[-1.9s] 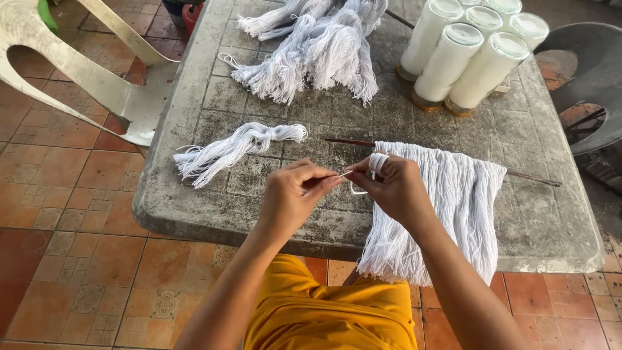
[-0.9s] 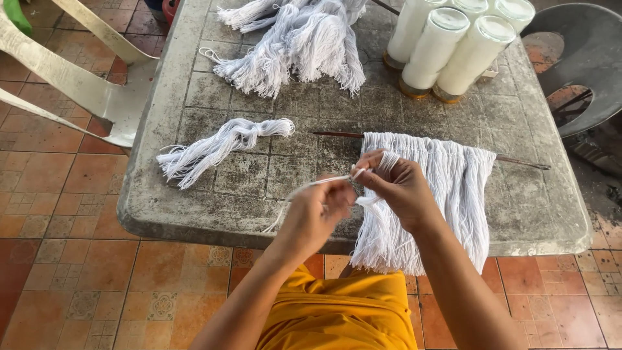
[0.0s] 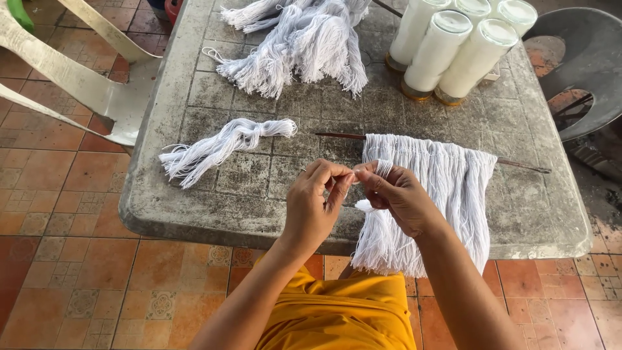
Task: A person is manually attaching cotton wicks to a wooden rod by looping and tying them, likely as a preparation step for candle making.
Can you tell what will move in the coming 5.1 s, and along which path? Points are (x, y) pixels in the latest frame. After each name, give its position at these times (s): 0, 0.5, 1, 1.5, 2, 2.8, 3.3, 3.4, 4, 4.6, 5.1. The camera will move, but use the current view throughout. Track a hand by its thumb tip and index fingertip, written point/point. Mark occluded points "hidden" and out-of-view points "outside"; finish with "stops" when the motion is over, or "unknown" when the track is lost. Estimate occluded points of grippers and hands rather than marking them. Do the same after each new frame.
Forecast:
bunch of looped white wicks: (382, 171) (372, 176) (382, 179) (380, 170) (372, 184) (384, 174) (381, 175) (381, 175) (376, 178) (401, 177) (359, 183)
single white cotton wick: (353, 173) (346, 183) (346, 182) (341, 193) (345, 193) (351, 172) (358, 183) (359, 184) (348, 189) (338, 192) hidden
left hand: (350, 176)/(348, 179) (329, 171)/(340, 180) (335, 169)/(341, 180) (348, 175)/(344, 178) (349, 177)/(348, 175) (354, 182)/(338, 174) (362, 178)/(365, 180) (357, 175)/(359, 178) (364, 173)/(369, 179) (307, 204)/(315, 201) (341, 189)/(341, 167)
right hand: (361, 175)/(361, 181) (355, 175)/(354, 185) (356, 181)/(354, 186) (345, 181)/(348, 184) (359, 175)/(355, 194) (402, 144)/(377, 139) (393, 152)/(359, 141) (395, 153)/(360, 141) (382, 159)/(362, 140) (423, 147)/(404, 138) (375, 153)/(356, 155)

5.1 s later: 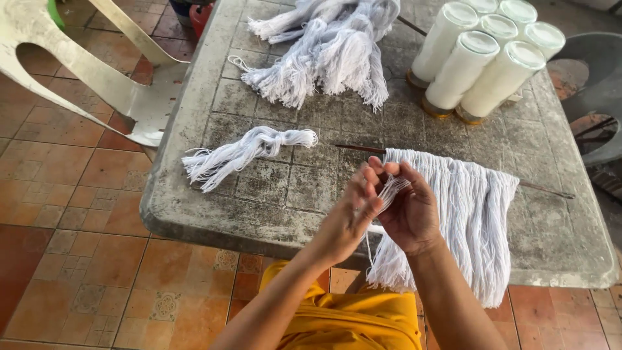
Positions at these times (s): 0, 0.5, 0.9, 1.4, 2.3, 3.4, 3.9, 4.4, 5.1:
loose bundle of cut white wicks: (246, 150) (245, 145) (250, 144) (257, 144) stops
bunch of looped white wicks: (391, 192) (376, 150) (355, 172) (360, 164) (447, 203) (377, 211) (382, 212) (383, 214) (471, 196)
single white cotton wick: hidden hidden hidden (318, 150) (368, 184) (356, 190) (357, 192) (357, 192) (380, 158)
left hand: (378, 197)/(376, 175) (287, 145)/(289, 138) (294, 149)/(296, 147) (302, 152)/(306, 147) (307, 180)/(314, 177) (291, 181)/(285, 184) (291, 179)/(284, 184) (290, 190)/(282, 191) (307, 170)/(311, 173)
right hand: (408, 163)/(390, 163) (387, 109)/(382, 124) (326, 163)/(328, 154) (336, 167)/(336, 164) (434, 174)/(438, 172) (314, 194)/(318, 193) (314, 194)/(319, 193) (309, 197)/(316, 183) (455, 147)/(464, 152)

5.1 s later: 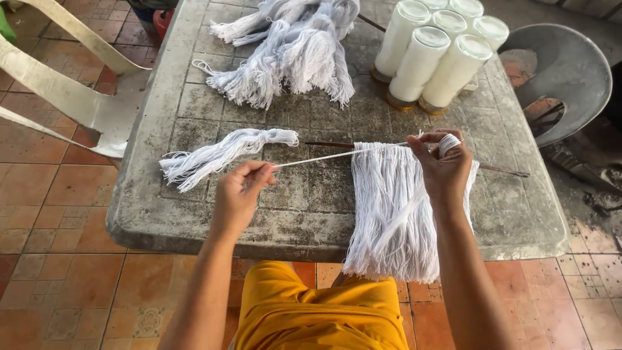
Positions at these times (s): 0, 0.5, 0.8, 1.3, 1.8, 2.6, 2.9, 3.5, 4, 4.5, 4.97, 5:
bunch of looped white wicks: (428, 185) (343, 160) (348, 160) (372, 173) (374, 174) (369, 175) (365, 178) (362, 183) (373, 186) (364, 179) (355, 189) (357, 190)
single white cotton wick: (340, 155) (321, 177) (319, 183) (308, 206) (347, 177) (337, 194) (339, 188) (339, 193) (335, 188) (333, 199) stops
left hand: (271, 170)/(275, 174) (307, 178)/(308, 177) (316, 197)/(323, 200) (336, 189)/(340, 179) (338, 177)/(336, 178) (331, 185)/(332, 185) (333, 185)/(332, 186) (331, 184)/(332, 185) (321, 178)/(317, 170) (332, 183)/(334, 169) (334, 181)/(338, 177) (340, 184)/(342, 179)
right hand: (410, 139)/(418, 144) (318, 181)/(319, 174) (307, 174)/(306, 168) (334, 174)/(337, 174) (344, 179)/(347, 180) (342, 183)/(346, 181) (341, 189)/(343, 186) (346, 182)/(345, 191) (345, 188)/(345, 193) (343, 191)/(339, 190) (373, 168)/(336, 158) (374, 168)/(337, 158)

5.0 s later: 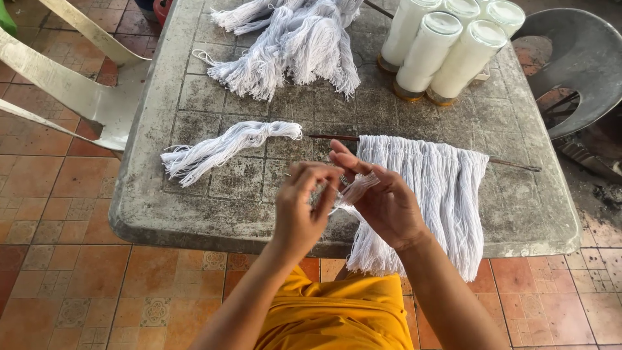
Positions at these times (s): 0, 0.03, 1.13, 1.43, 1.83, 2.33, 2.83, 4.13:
loose bundle of cut white wicks: (226, 144) (226, 144) (227, 153) (224, 153) (224, 153) (227, 155) (209, 145) (217, 145)
bunch of looped white wicks: (358, 189) (359, 190) (352, 170) (340, 184) (336, 186) (337, 188) (399, 249) (362, 204)
single white cotton wick: hidden hidden hidden hidden hidden hidden (346, 266) (342, 190)
left hand: (335, 179)/(340, 175) (342, 183)/(344, 177) (276, 154)/(278, 145) (277, 162)/(278, 153) (275, 162)/(277, 151) (276, 162)/(279, 152) (262, 137)/(263, 127) (275, 196)/(272, 196)
right hand: (377, 167)/(337, 156) (378, 167)/(338, 156) (352, 159)/(341, 160) (312, 165)/(314, 160) (305, 161)/(309, 161) (301, 160)/(310, 158) (395, 280)/(392, 287) (302, 197)/(307, 195)

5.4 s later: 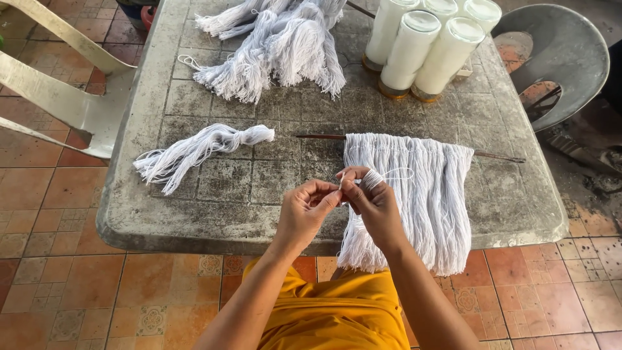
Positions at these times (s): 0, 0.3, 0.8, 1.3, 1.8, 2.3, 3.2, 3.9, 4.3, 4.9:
bunch of looped white wicks: (370, 182) (376, 178) (374, 185) (424, 192) (345, 165) (326, 175) (352, 184) (361, 180) (358, 185) (350, 186)
single white cotton wick: (344, 185) (347, 185) (347, 183) (344, 170) (308, 180) (312, 197) (293, 213) (341, 186) (338, 181) (333, 189)
left hand: (341, 194)/(340, 194) (346, 197)/(344, 198) (342, 197)/(343, 196) (270, 182)/(267, 186) (292, 192)/(293, 197) (295, 190)/(296, 189) (314, 195)/(324, 190) (336, 190)/(329, 190) (331, 190)/(332, 188) (324, 189)/(325, 189)
right hand: (346, 181)/(344, 184) (355, 175)/(350, 178) (343, 182)/(342, 183) (416, 158)/(420, 156) (308, 178)/(307, 171) (302, 195)/(307, 192) (326, 195)/(330, 195) (330, 186)/(335, 185) (340, 187)/(340, 191) (340, 183)/(336, 195)

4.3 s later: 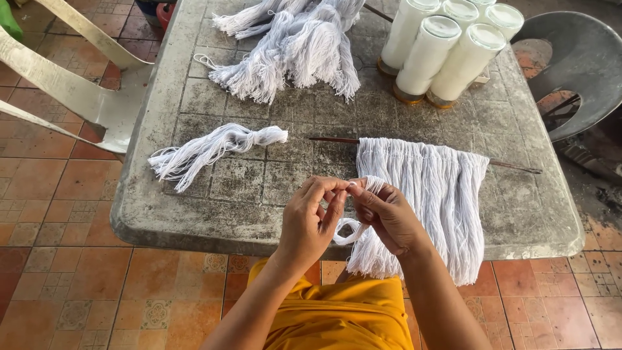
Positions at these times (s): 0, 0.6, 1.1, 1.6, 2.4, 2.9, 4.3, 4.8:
bunch of looped white wicks: (370, 190) (362, 190) (361, 190) (364, 193) (364, 193) (357, 199) (352, 201) (372, 195)
single white cotton wick: (351, 185) (345, 192) (343, 190) (339, 189) (343, 195) (341, 197) (339, 192) hidden
left hand: (344, 194)/(345, 191) (336, 192)/(337, 192) (336, 190)/(337, 193) (328, 186)/(329, 187) (338, 197)/(338, 203) (337, 196)/(337, 204) (335, 193)/(330, 193) (355, 202)/(349, 202)
right hand: (352, 190)/(351, 194) (351, 186)/(347, 199) (345, 188)/(337, 196) (346, 194)/(343, 198) (349, 193)/(344, 200) (345, 199)/(338, 203) (341, 205)/(338, 214) (388, 176)/(357, 163)

